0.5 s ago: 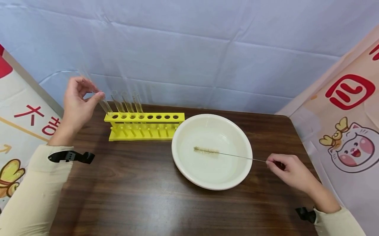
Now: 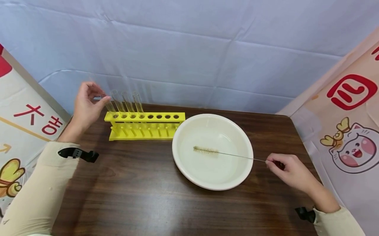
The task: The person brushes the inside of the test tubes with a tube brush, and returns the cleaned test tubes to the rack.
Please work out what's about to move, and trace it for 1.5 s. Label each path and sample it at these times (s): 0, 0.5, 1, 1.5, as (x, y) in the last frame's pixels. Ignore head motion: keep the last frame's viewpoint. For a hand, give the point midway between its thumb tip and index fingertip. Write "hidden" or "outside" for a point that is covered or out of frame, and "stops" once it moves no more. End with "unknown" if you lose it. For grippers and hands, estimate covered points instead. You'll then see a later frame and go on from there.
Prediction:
clear glass test tube: (107, 104) (111, 109) stops
left hand: (110, 93) (115, 101) (118, 107) (118, 109)

